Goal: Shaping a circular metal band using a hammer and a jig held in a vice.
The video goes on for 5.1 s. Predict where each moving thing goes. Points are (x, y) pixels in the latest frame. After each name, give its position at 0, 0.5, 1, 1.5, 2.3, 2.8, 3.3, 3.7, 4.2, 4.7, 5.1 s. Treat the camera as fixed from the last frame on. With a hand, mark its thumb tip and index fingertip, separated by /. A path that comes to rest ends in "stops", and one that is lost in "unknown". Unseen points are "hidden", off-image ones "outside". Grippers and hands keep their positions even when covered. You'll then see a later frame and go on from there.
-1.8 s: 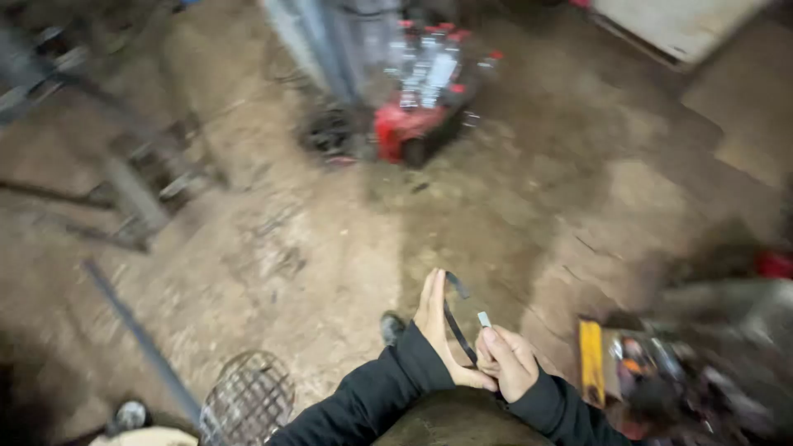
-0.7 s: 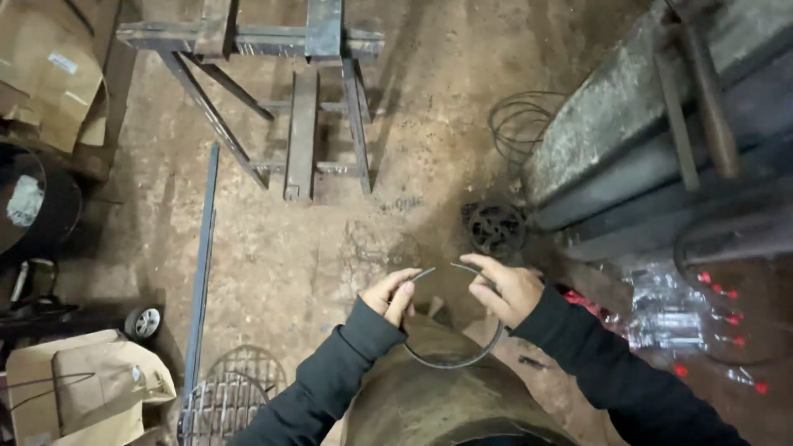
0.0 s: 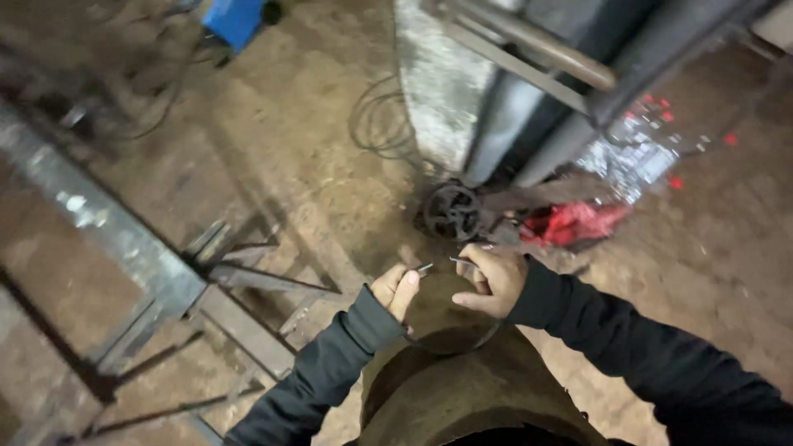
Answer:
open circular metal band: (451, 307) (482, 332) (459, 332) (422, 335) (362, 315) (272, 191) (180, 119) (112, 90) (86, 57) (84, 38) (68, 57)
left hand: (413, 273)/(414, 283) (451, 297)/(457, 284) (442, 292)/(441, 288) (394, 295)/(397, 299) (324, 280)/(337, 303) (234, 211)/(240, 205) (147, 152)/(160, 151) (85, 125)/(98, 127) (72, 101)/(85, 104) (68, 83)/(83, 87) (56, 105)/(70, 108)
right hand: (458, 298)/(465, 270) (512, 309)/(521, 298) (482, 302)/(485, 292) (424, 298)/(426, 293) (349, 280)/(344, 268) (260, 161)/(269, 157) (171, 86)/(169, 83) (95, 54)/(98, 57) (57, 20)/(54, 27) (52, 5)/(48, 15) (32, 23)/(28, 34)

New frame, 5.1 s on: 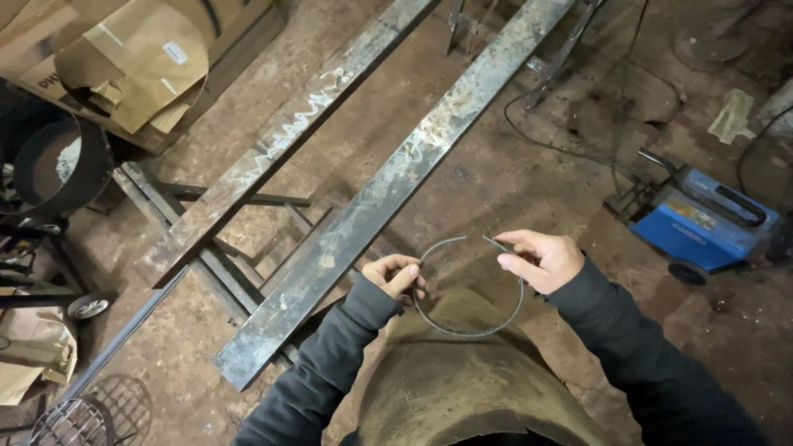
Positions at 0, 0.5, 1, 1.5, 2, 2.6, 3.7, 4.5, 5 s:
open circular metal band: (468, 285) (440, 267) (440, 165) (484, 77) (472, 105) (471, 126) (469, 132) (470, 100) (490, 52)
left hand: (413, 267)/(419, 265) (385, 250)/(393, 248) (408, 155)/(417, 170) (478, 66)/(474, 82) (453, 128)/(452, 113) (459, 175)/(448, 169) (453, 159)/(446, 166) (456, 141)/(459, 157) (428, 73)/(449, 98)
right hand: (503, 261)/(499, 238) (474, 240)/(472, 222) (461, 228)/(463, 211) (544, 112)/(546, 90) (492, 83)/(503, 81) (489, 102)/(502, 103) (478, 104)/(491, 113) (485, 68)/(483, 61) outside/(540, 26)

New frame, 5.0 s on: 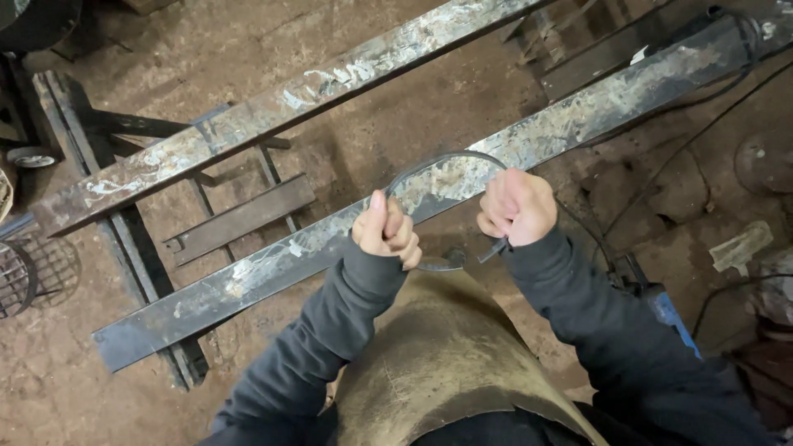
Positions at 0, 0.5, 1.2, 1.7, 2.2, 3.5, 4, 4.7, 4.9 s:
open circular metal band: (449, 209) (463, 226) (467, 222) (462, 219) (453, 203) (355, 214) (322, 253) (307, 256) (295, 250)
left hand: (373, 193)/(384, 232) (378, 202)/(386, 248) (388, 197)/(390, 238) (388, 191)/(392, 229) (387, 167)/(391, 208) (284, 193)/(293, 232) (264, 267)/(295, 271) (278, 300)/(309, 293) (271, 304)/(281, 291)
right hand: (519, 169)/(518, 210) (546, 199)/(531, 240) (557, 214)/(528, 243) (552, 214)/(522, 239) (528, 180)/(506, 218) (421, 206)/(425, 169) (364, 214)/(346, 209) (343, 225)/(342, 219) (331, 213)/(330, 209)

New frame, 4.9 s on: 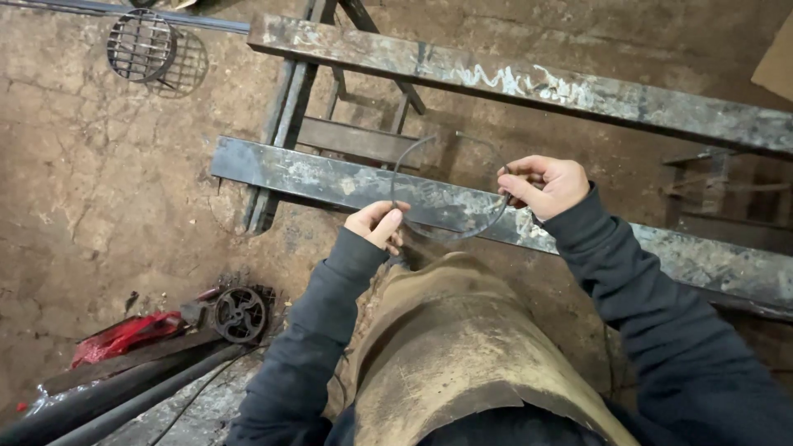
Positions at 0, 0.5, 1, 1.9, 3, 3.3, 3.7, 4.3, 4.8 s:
open circular metal band: (450, 186) (426, 202) (414, 215) (415, 214) (262, 249) (148, 278) (46, 286) outside outside
left hand: (396, 212)/(407, 209) (376, 232)/(386, 226) (367, 246)/(378, 243) (367, 242)/(377, 237) (227, 291)/(241, 284) (127, 324)/(143, 315) (45, 330)/(59, 320) outside outside
right hand: (507, 179)/(504, 176) (476, 182)/(474, 177) (461, 192)/(458, 188) (463, 190)/(460, 186) (286, 218)/(289, 212) (155, 236)/(161, 233) (27, 245)/(36, 244) outside outside

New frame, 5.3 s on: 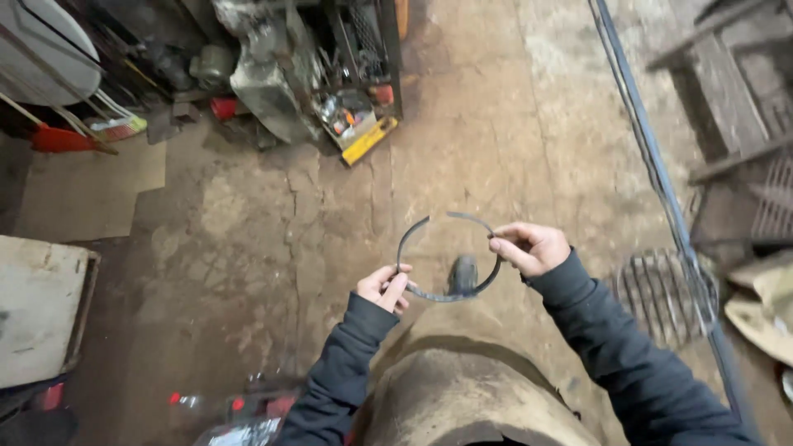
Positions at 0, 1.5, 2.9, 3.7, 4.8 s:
open circular metal band: (449, 256) (383, 53) outside outside outside
left hand: (402, 277)/(408, 270) (355, 70)/(357, 72) outside outside outside
right hand: (496, 243)/(496, 238) (411, 31)/(408, 34) outside outside outside

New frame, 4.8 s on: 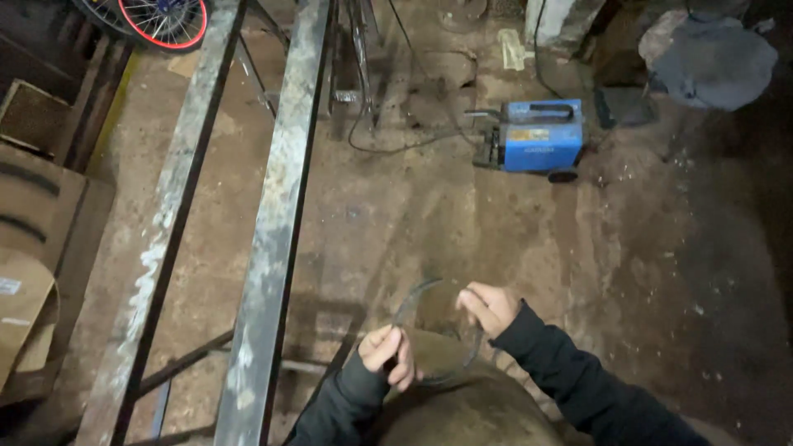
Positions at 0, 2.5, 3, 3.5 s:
right hand: (465, 296)/(467, 310) (476, 135)/(484, 137) (505, 113)/(517, 114) (457, 64)/(467, 65)

